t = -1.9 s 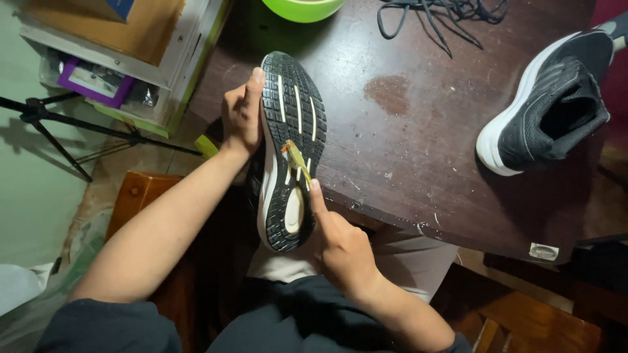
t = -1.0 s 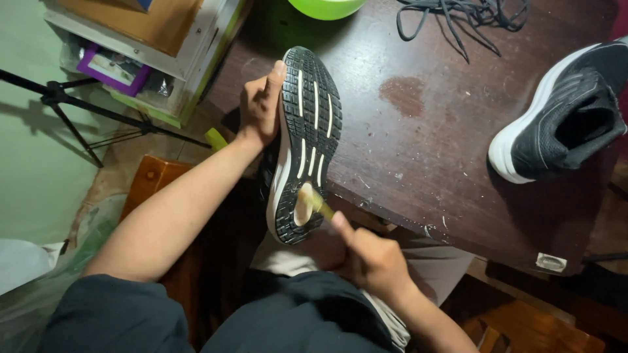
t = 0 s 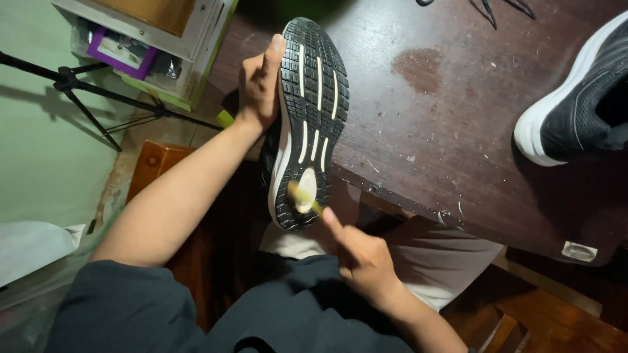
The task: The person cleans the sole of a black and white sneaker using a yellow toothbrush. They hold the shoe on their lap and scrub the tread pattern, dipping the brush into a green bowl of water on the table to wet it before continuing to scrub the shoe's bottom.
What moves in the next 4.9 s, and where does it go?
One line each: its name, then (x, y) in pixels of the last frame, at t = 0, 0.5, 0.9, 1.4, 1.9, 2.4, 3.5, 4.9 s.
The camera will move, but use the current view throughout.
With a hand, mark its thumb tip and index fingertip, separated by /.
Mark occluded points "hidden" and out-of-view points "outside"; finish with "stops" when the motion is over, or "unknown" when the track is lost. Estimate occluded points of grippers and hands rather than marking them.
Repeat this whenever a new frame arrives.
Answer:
yellow toothbrush: (315, 206) (320, 229) (323, 250) (329, 246) (314, 243) (318, 235) (314, 236) (317, 228)
right hand: (349, 252)/(329, 218) (355, 281)/(333, 234) (355, 299)/(336, 253) (361, 292)/(339, 250) (351, 287)/(329, 248) (356, 268)/(334, 243) (350, 271)/(328, 241) (354, 279)/(336, 234)

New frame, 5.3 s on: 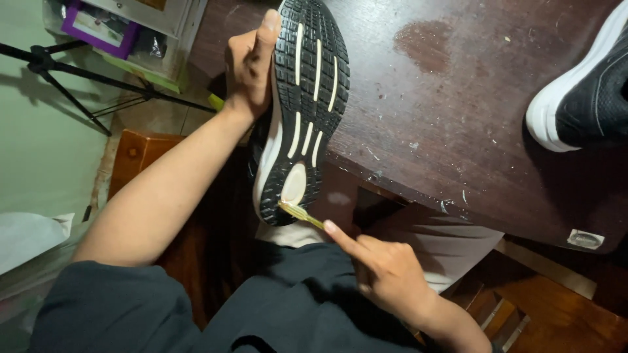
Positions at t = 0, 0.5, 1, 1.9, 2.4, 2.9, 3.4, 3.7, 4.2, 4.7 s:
yellow toothbrush: (313, 222) (326, 226) (328, 224) (311, 216) (326, 197) (302, 225) (305, 220) (306, 201) (303, 209) (302, 222)
left hand: (270, 21)/(253, 63) (272, 20)/(251, 61) (271, 23)/(257, 66) (270, 19)/(252, 60) (270, 20)/(257, 63) (274, 19)/(251, 51) (271, 20)/(249, 54) (267, 21)/(245, 51) (264, 21)/(244, 57) (268, 22)/(255, 62)
right hand: (368, 268)/(335, 224) (373, 279)/(343, 231) (365, 274)/(344, 229) (342, 274)/(326, 222) (366, 250)/(341, 207) (343, 282)/(320, 234) (337, 278)/(324, 227) (335, 263)/(320, 217) (332, 271)/(320, 221) (341, 285)/(323, 230)

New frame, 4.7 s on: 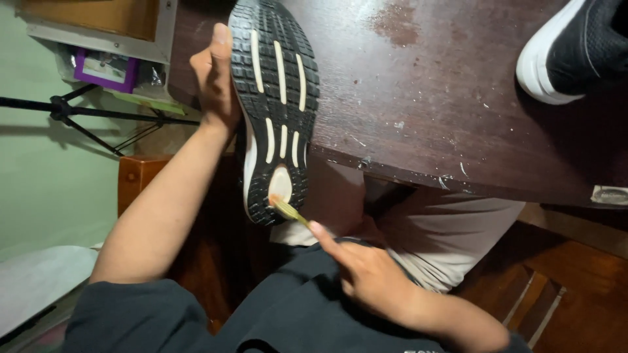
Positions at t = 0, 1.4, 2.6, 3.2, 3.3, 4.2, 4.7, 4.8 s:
yellow toothbrush: (300, 219) (304, 210) (302, 225) (324, 226) (334, 217) (309, 140) (325, 156) (326, 152)
left hand: (221, 33)/(221, 72) (218, 31)/(214, 69) (220, 35)/(219, 73) (221, 35)/(220, 73) (221, 36)/(223, 74) (225, 31)/(230, 78) stops
right hand: (349, 275)/(319, 224) (339, 246)/(319, 211) (345, 262)/(318, 229) (364, 241)/(336, 225) (374, 234)/(344, 220) (347, 210)/(324, 154) (365, 205)/(340, 164) (368, 210)/(341, 162)

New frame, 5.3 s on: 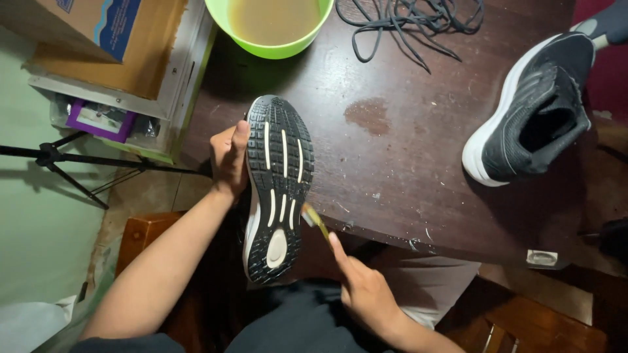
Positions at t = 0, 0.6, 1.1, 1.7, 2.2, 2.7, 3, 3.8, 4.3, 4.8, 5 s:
black and white sneaker: (277, 189) (259, 183) (257, 185) (253, 189) (291, 257) (304, 273) (304, 272) (314, 272) (316, 272) stops
yellow toothbrush: (323, 227) (328, 219) (316, 221) (311, 208) (385, 184) (391, 268) (374, 279) (381, 263) (353, 253) (364, 251) (358, 247)
left hand: (244, 128)/(240, 157) (223, 135)/(241, 149) (213, 139)/(248, 129) (211, 136)/(232, 132) (286, 177)/(311, 160) (298, 194)/(322, 187) (298, 193)/(318, 192) (299, 189)/(306, 204) (307, 189)/(319, 192) (304, 186)/(315, 183) (299, 185)/(310, 182)
right hand: (352, 283)/(336, 234) (341, 259)/(338, 225) (336, 256)/(324, 226) (340, 254)/(323, 221) (355, 253)/(395, 197) (396, 289)/(393, 271) (409, 308)/(378, 279) (421, 307)/(390, 270) (390, 287)/(366, 266) (398, 283)/(372, 264) (399, 285)/(371, 264)

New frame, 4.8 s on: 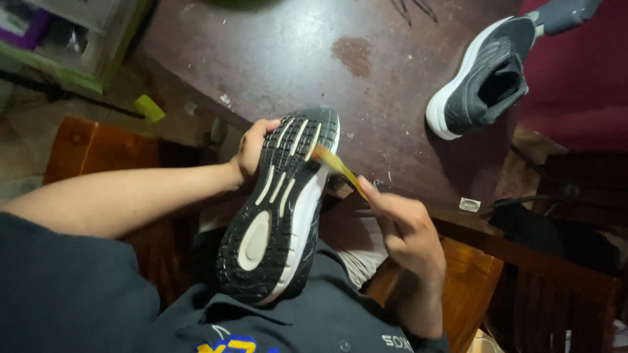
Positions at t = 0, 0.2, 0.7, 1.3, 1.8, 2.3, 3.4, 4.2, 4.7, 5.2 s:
yellow toothbrush: (348, 175) (343, 171) (338, 168) (334, 171) (352, 182) (332, 159) (364, 171) (360, 157) (333, 181) (357, 135)
left hand: (280, 119)/(290, 120) (274, 118)/(283, 120) (288, 120)/(299, 122) (296, 103)/(309, 132) (304, 111)/(303, 132) (305, 113)/(309, 127) (305, 118)/(309, 131) (302, 122)/(299, 139) (300, 117)/(301, 134) (300, 114)/(298, 128)
right hand: (376, 206)/(358, 184) (376, 208)/(357, 185) (372, 207)/(355, 185) (372, 208)/(351, 181) (384, 216)/(365, 185) (376, 204)/(351, 169) (404, 217)/(373, 178) (394, 205)/(368, 162) (365, 208)/(349, 185) (373, 177)/(361, 150)

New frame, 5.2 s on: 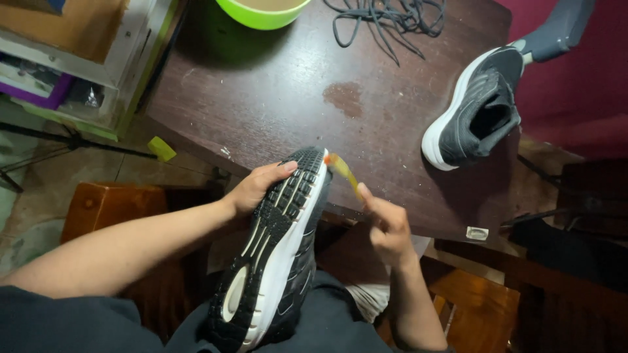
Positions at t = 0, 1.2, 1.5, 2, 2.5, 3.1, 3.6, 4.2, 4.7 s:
black and white sneaker: (274, 251) (267, 183) (254, 184) (248, 178) (246, 173) (249, 180) (249, 181) (250, 182) (256, 200)
yellow toothbrush: (351, 180) (344, 197) (337, 170) (327, 151) (298, 154) (276, 278) (317, 156) (366, 100) (347, 136)
left hand: (296, 165)/(294, 178) (264, 139)/(240, 89) (268, 130)/(257, 78) (264, 120)/(258, 75) (256, 112)/(253, 76) (260, 115)/(254, 75) (265, 120)/(266, 78) (274, 145)/(282, 98) (277, 170)/(292, 132)
right hand: (371, 220)/(356, 196) (366, 229)/(358, 205) (359, 197)/(345, 174) (347, 178)/(327, 168) (335, 182)/(312, 166) (338, 281)/(295, 268) (360, 196)/(328, 173) (388, 156)/(369, 117) (380, 183)/(361, 148)

